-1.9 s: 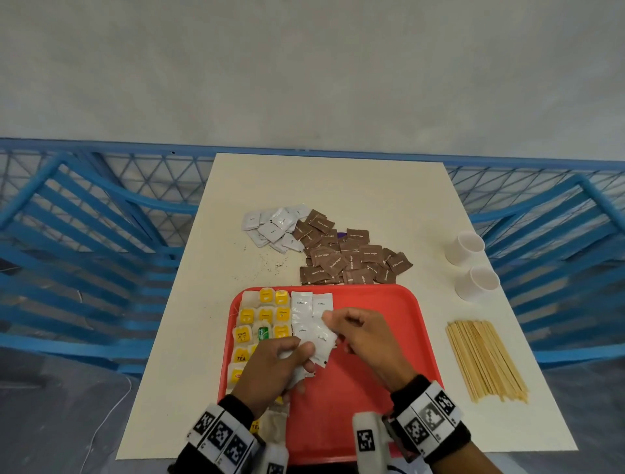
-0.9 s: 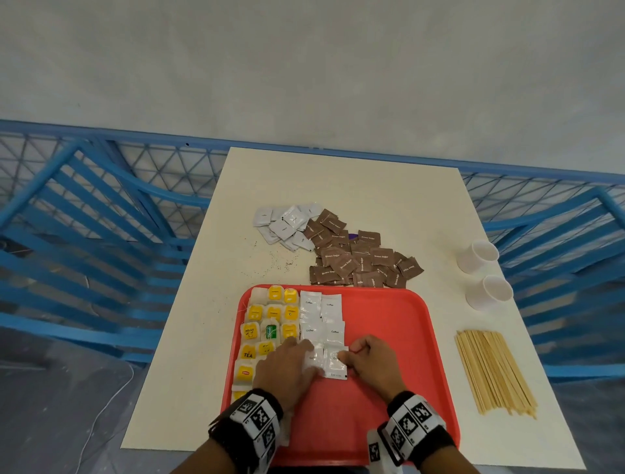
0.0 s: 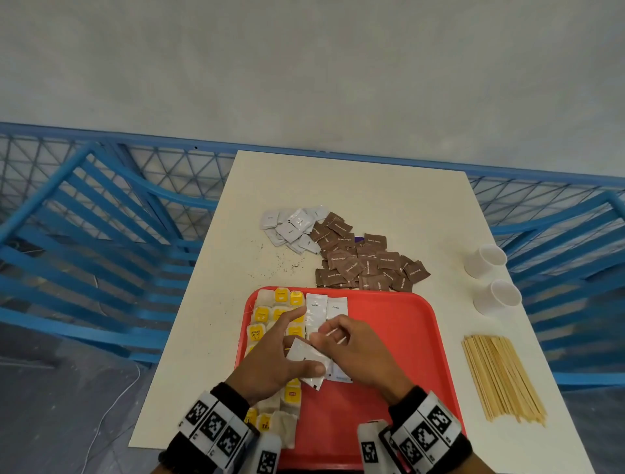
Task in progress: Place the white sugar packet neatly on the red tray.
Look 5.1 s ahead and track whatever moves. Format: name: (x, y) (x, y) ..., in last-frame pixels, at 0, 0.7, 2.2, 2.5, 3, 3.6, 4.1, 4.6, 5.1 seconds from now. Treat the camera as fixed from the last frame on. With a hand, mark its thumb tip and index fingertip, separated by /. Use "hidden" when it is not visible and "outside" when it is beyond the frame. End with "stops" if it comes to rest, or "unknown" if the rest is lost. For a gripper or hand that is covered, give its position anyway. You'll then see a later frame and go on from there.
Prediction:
white sugar packet: (309, 362) (326, 393) (316, 399) stops
bunch of white sugar packets: (293, 227) (293, 227) (293, 227) (293, 227) (284, 234) (290, 243) (287, 254) (299, 249) (336, 348)
left hand: (326, 367)/(309, 305) (302, 371)/(301, 374) (297, 296)/(271, 313) (261, 251)/(251, 261) (262, 225)/(271, 205) (262, 217)/(245, 221) (245, 263)/(239, 250) (291, 262)/(284, 255) (346, 335)/(362, 325)
right hand: (309, 337)/(317, 337) (327, 392)/(346, 396) (330, 273)/(337, 283) (312, 227)/(316, 234) (289, 229)/(296, 221) (289, 244)/(287, 230) (289, 261)/(297, 248) (292, 252)/(298, 244) (335, 347)/(339, 337)

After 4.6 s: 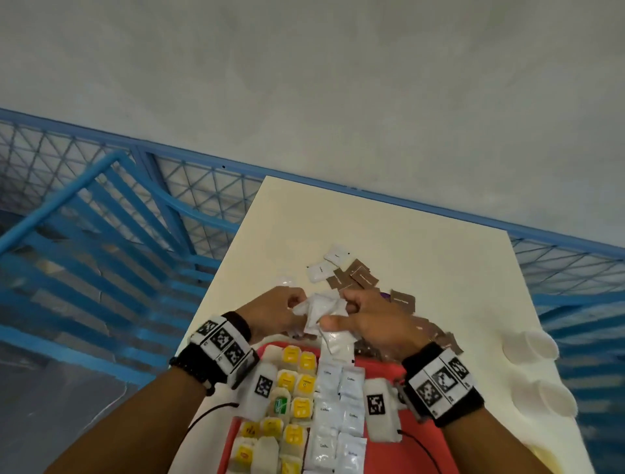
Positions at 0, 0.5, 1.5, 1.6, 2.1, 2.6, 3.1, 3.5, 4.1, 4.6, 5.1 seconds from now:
bunch of white sugar packets: (322, 315) (355, 465) (322, 452) (321, 452) (312, 463) (314, 442) outside outside outside outside outside
white sugar packet: hidden hidden hidden hidden hidden (352, 444) outside outside outside stops
white sugar packet: hidden hidden hidden hidden hidden hidden hidden hidden outside (339, 463) outside
left hand: (312, 330)/(305, 318) (370, 451)/(389, 431) (357, 467)/(350, 463) (349, 462)/outside outside (340, 444)/(340, 455) outside outside outside (318, 467)/outside outside
right hand: (316, 324)/(322, 307) (355, 465)/(361, 449) (359, 418)/(351, 413) (352, 416)/(347, 413) (340, 471)/(339, 461) (352, 452)/(359, 440) outside outside (377, 450)/(373, 462) (377, 446)/(376, 447) (363, 462)/(353, 469)

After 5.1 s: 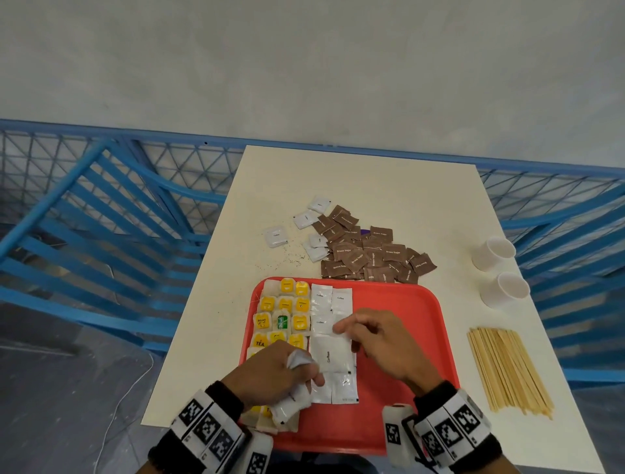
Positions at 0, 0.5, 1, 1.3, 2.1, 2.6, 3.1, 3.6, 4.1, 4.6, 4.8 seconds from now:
bunch of white sugar packets: (295, 388) (286, 326) (290, 315) (291, 328) (265, 374) (273, 377) (291, 354) (301, 360) (289, 416) (293, 402) (294, 395)
white sugar packet: (330, 354) (302, 323) (311, 320) (312, 320) (317, 419) stops
white sugar packet: hidden hidden hidden hidden hidden hidden (325, 329) (334, 333) (342, 405) (344, 422) (343, 419)
left hand: (316, 361)/(322, 382) (301, 304)/(309, 315) (310, 308)/(317, 300) (315, 321)/(320, 310) (284, 367)/(278, 380) (298, 368)/(296, 366) (315, 333)/(309, 341) (319, 337)/(314, 345) (311, 404)/(317, 403) (297, 425)/(317, 415) (299, 424)/(309, 419)
right hand: (342, 327)/(334, 333) (306, 324)/(310, 334) (315, 308)/(327, 317) (320, 305)/(324, 313) (323, 404)/(320, 403) (308, 357)/(314, 359) (329, 326)/(332, 333) (342, 326)/(344, 326) (351, 387)/(348, 385) (344, 402)/(345, 402) (349, 395)/(367, 397)

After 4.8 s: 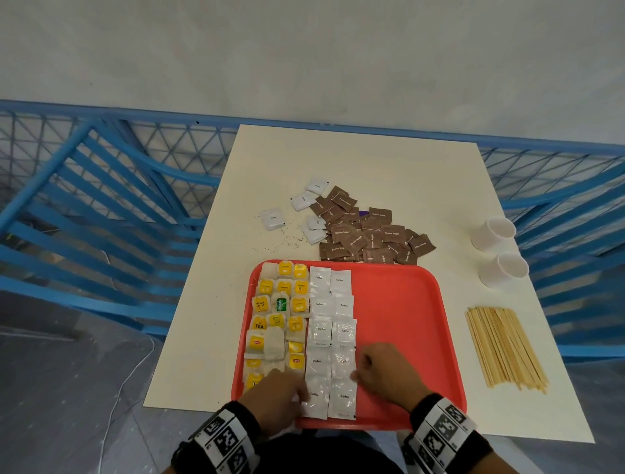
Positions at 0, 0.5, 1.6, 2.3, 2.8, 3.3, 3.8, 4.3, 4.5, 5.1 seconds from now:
bunch of white sugar packets: (294, 376) (298, 361) (293, 305) (267, 311) (290, 294) (299, 293) (303, 316) (287, 309) (297, 303) (301, 311)
white sugar packet: hidden hidden hidden hidden hidden (320, 279) (326, 303) (342, 281) stops
left hand: (300, 403)/(309, 398) (314, 338)/(319, 338) (313, 284)/(307, 301) (277, 291)/(284, 297) (283, 265)/(300, 259) (322, 281)/(310, 296) (326, 298)/(317, 318) (294, 293)/(307, 285) (306, 304)/(310, 272) (324, 321)/(319, 324)
right hand: (349, 374)/(367, 376) (336, 352)/(355, 366) (317, 253)/(314, 260) (327, 279)/(331, 286) (285, 284)/(301, 297) (332, 266)/(334, 279) (332, 295)/(333, 300) (348, 277)/(355, 282) (328, 271)/(331, 283) (329, 332)/(331, 322)

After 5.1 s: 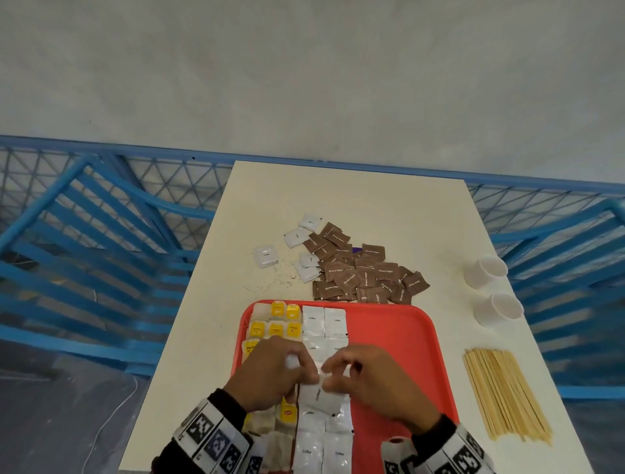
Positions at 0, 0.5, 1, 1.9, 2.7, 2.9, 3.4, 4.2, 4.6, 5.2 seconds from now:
bunch of white sugar packets: (293, 363) (257, 353) (256, 363) hidden hidden hidden hidden hidden hidden hidden
white sugar packet: (321, 395) (323, 346) (313, 351) (314, 348) (314, 348) (314, 348) (314, 348) hidden hidden hidden
white sugar packet: hidden hidden hidden (347, 388) (367, 363) (348, 401) (337, 398) (333, 357) (331, 358) (338, 350)
left hand: (318, 374)/(312, 377) (273, 342)/(274, 359) (240, 317)/(273, 334) (305, 391)/(309, 377) (324, 378)/(318, 365) (309, 376)/(306, 379) (299, 376)/(299, 383) (328, 371)/(326, 392) (332, 369)/(337, 384) (272, 336)/(271, 351)
right hand: (323, 386)/(324, 374) (330, 348)/(333, 355) (323, 343)/(333, 348) (354, 379)/(363, 384) (376, 352)/(382, 360) (358, 384)/(346, 380) (334, 394)/(325, 387) (335, 347)/(340, 350) (333, 353)/(338, 366) (341, 346)/(352, 344)

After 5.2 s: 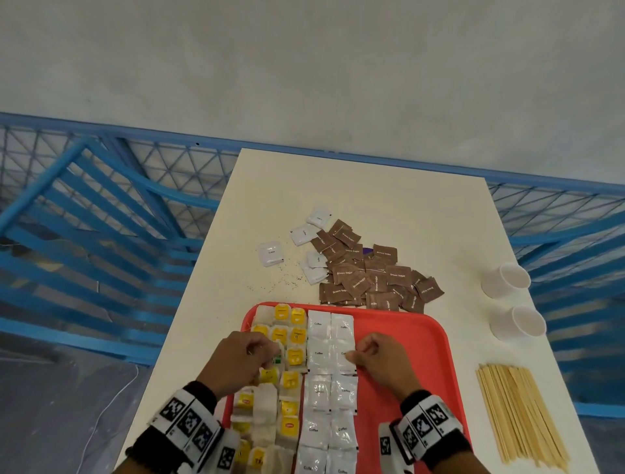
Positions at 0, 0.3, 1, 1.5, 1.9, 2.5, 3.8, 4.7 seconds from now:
small stack of white sugar packets: (271, 253) (271, 253) (274, 258) (299, 231) (296, 232) (267, 259) (328, 324) (239, 415)
few white sugar packets: (315, 267) (315, 267) (330, 246) (338, 233) (320, 222) (324, 233) (362, 326) (318, 395)
left hand: (275, 345)/(274, 361) (269, 307)/(262, 322) (280, 254)/(268, 237) (305, 229)/(290, 231) (302, 238)/(291, 226) (275, 253)/(280, 243) (354, 314)/(343, 324) (261, 401)/(262, 400)
right hand: (348, 355)/(359, 353) (360, 330)/(366, 336) (314, 273)/(306, 259) (335, 225)/(339, 226) (315, 210)/(327, 208) (316, 220)/(320, 224) (352, 347)/(348, 320) (329, 386)/(338, 390)

